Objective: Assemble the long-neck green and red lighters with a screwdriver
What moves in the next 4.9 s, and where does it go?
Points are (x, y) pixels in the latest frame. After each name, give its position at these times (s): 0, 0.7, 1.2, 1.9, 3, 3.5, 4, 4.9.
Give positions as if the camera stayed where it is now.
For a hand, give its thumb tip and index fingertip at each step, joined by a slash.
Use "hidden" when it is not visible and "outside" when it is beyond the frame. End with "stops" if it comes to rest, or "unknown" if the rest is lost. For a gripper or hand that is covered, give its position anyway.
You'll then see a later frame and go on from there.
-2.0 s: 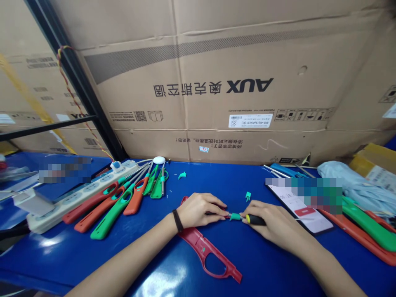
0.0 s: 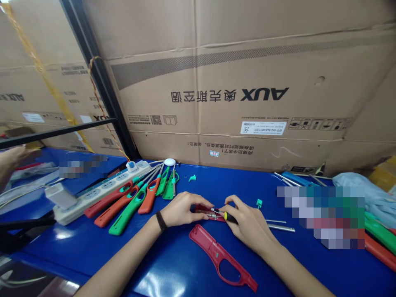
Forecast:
black and yellow screwdriver: (233, 219) (235, 215) (236, 215) (233, 222) (235, 216) (235, 220) (257, 213) (250, 221)
red lighter body with metal neck: (213, 214) (214, 215) (214, 215) (214, 214) (215, 215) (216, 216) (223, 217) (226, 217)
left hand: (209, 218)/(214, 208) (208, 217)/(217, 211) (207, 217)/(220, 207) (207, 217)/(219, 206) (207, 217)/(218, 212) (207, 216)/(221, 212) (208, 219)/(219, 215) (221, 221)/(225, 222)
right hand: (229, 215)/(220, 212) (230, 212)/(222, 210) (227, 210)/(222, 211) (231, 217)/(227, 219) (230, 214)/(221, 212) (231, 218)/(221, 214) (241, 211)/(235, 210) (244, 222)/(237, 226)

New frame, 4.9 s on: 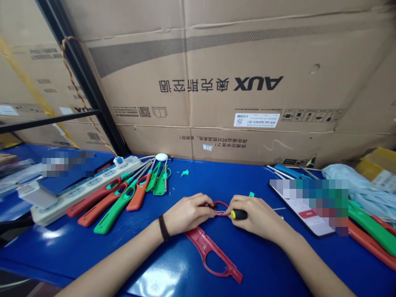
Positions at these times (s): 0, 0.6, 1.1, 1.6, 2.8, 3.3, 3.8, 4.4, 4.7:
black and yellow screwdriver: (241, 214) (241, 216) (241, 213) (241, 216) (256, 206) (254, 207) (253, 207) (242, 210) (242, 209)
left hand: (213, 215)/(217, 216) (213, 216)/(216, 218) (213, 216)/(217, 218) (213, 216)/(222, 216) (226, 213)/(227, 212) (236, 210)/(234, 211) (228, 211)/(232, 214) (220, 211)/(227, 212) (217, 214)/(225, 216)
right hand: (236, 216)/(228, 220) (234, 215)/(228, 217) (228, 215)/(227, 216) (232, 217)/(229, 222) (242, 217)/(242, 215) (242, 217)/(244, 215) (241, 216)/(242, 215) (231, 214)/(234, 216) (231, 215)/(234, 215)

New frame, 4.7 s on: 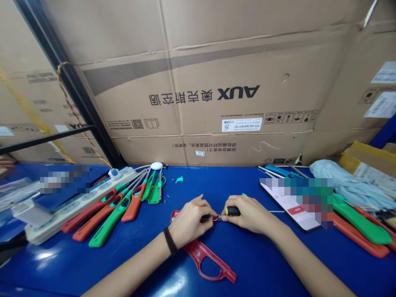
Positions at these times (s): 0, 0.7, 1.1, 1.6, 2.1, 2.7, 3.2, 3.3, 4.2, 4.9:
left hand: (211, 218)/(219, 219) (206, 219)/(215, 220) (209, 213)/(217, 210) (209, 217)/(207, 217) (209, 215)/(207, 217) (213, 215)/(208, 218) (205, 217)/(205, 220) (206, 217)/(205, 220) (215, 218)/(211, 220) (212, 219)/(212, 218)

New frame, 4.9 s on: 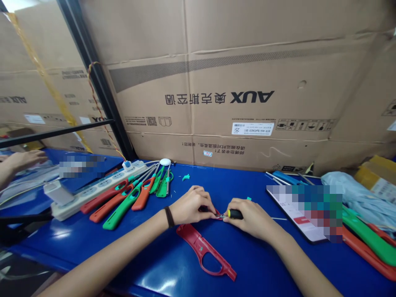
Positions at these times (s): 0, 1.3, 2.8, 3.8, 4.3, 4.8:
black and yellow screwdriver: (237, 214) (237, 215) (266, 191) (246, 204) (235, 213) (229, 218)
red lighter body with metal neck: (215, 215) (215, 213) (210, 217) (207, 215) (207, 215) (194, 212)
small green plastic trigger: (249, 199) (249, 199) (249, 199) (231, 213) (214, 204) (210, 212)
left hand: (215, 218)/(216, 217) (215, 216)/(218, 218) (198, 222)/(209, 221) (228, 209)/(230, 208) (210, 202)/(210, 204) (201, 223)/(204, 208)
right hand: (226, 218)/(230, 219) (228, 219)/(229, 221) (254, 191)/(251, 191) (229, 204)/(232, 200) (220, 210)/(218, 208) (220, 215)/(215, 217)

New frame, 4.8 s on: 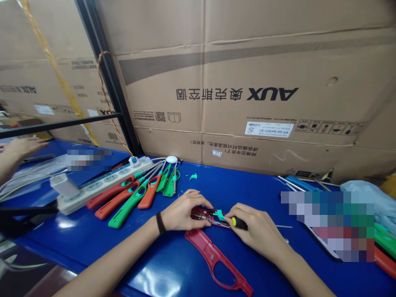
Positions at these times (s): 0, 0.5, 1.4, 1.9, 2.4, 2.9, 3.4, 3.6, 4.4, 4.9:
red lighter body with metal neck: (210, 219) (211, 221) (216, 220) (216, 219) (216, 217) (218, 219) (218, 220) (218, 219) (222, 218) (222, 217)
left hand: (210, 227)/(213, 211) (215, 229)/(215, 222) (213, 225)/(216, 226) (214, 223)/(217, 225) (213, 223)/(216, 226) (214, 223)/(217, 225) (214, 223)/(217, 225) (213, 223)/(218, 225) (216, 225)/(222, 224) (219, 224)/(220, 227)
right hand: (231, 220)/(225, 222) (231, 222)/(226, 225) (233, 223)/(229, 226) (234, 224)/(229, 226) (233, 224)/(227, 226) (234, 223)/(229, 225) (234, 225)/(226, 224) (235, 224)/(227, 223) (239, 222)/(233, 224) (237, 226)/(231, 227)

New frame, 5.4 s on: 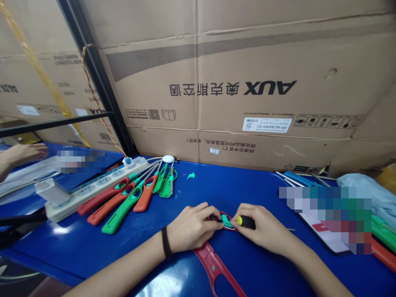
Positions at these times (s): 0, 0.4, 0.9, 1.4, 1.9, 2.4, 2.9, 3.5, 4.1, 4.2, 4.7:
black and yellow screwdriver: (249, 223) (245, 226) (238, 229) (237, 229) (232, 234) (239, 232) (233, 237) (238, 265) (252, 227) (254, 223) (251, 225)
red lighter body with metal neck: (222, 223) (221, 222) (219, 223) (218, 222) (216, 222) stops
red lighter casing half: (217, 266) (217, 266) (217, 266) (217, 266) (217, 266) (217, 266) (217, 266) (209, 260) (212, 215) (211, 212) (213, 219)
left hand: (215, 228)/(223, 228) (216, 227)/(223, 228) (215, 226)/(223, 229) (211, 227)/(222, 230) (211, 227)/(217, 232) (211, 228)/(214, 225) (211, 230)/(212, 226) (208, 283)/(211, 247) (209, 227)/(207, 212) (207, 225)/(204, 210) (207, 231)/(206, 213)
right hand: (237, 224)/(235, 229) (242, 228)/(237, 231) (236, 229)/(229, 230) (237, 228)/(227, 229) (238, 231)/(229, 235) (234, 229)/(225, 230) (231, 236)/(224, 231) (228, 276)/(226, 267) (234, 225)/(227, 211) (237, 223)/(230, 211) (237, 231)/(238, 228)

